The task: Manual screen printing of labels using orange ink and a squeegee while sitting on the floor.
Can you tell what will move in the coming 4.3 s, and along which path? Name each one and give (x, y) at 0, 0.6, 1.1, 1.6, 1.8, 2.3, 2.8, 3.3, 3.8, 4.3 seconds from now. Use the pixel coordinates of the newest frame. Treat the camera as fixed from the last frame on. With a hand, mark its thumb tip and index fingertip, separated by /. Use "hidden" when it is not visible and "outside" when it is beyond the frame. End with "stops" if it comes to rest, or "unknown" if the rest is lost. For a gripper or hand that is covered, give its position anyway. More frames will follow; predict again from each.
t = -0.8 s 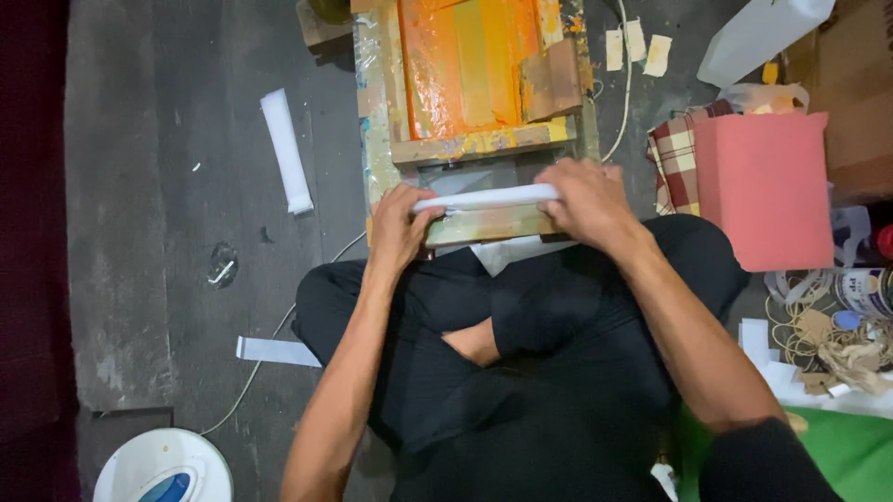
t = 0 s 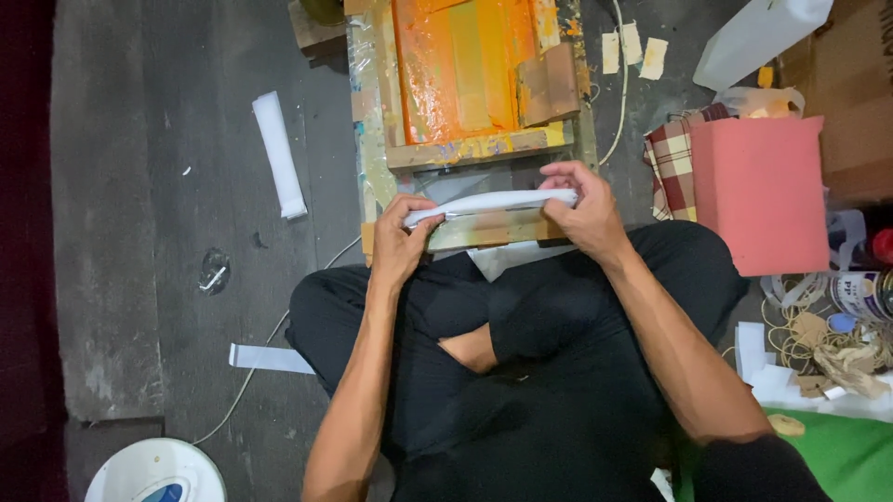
stack of white label strips: (491, 202) (489, 200) (485, 197) (497, 207) (495, 212) (495, 214) (494, 213) (492, 223) stops
single white label strip: hidden hidden hidden hidden hidden hidden hidden (496, 199) (550, 192) (522, 161)
wooden printing screen with orange ink: (473, 67) (473, 67) (473, 67) (473, 67) (473, 67) (473, 67) (473, 67) (473, 67) (468, 48) (472, 21)
left hand: (444, 218)/(436, 208) (446, 215)/(429, 189) (430, 211)/(421, 191) (465, 240)/(457, 188) (463, 235)/(468, 196) (458, 240)/(457, 205) (464, 238)/(451, 205) (451, 198)/(451, 193) (453, 185)/(445, 144) (450, 120)/(416, 69)
right hand: (546, 207)/(541, 172) (546, 209)/(537, 175) (546, 207)/(540, 178) (526, 225)/(534, 171) (535, 228)/(523, 187) (531, 233)/(523, 193) (526, 230)/(520, 193) (535, 194)/(537, 197) (626, 195)/(611, 179) (555, 194)/(548, 168)

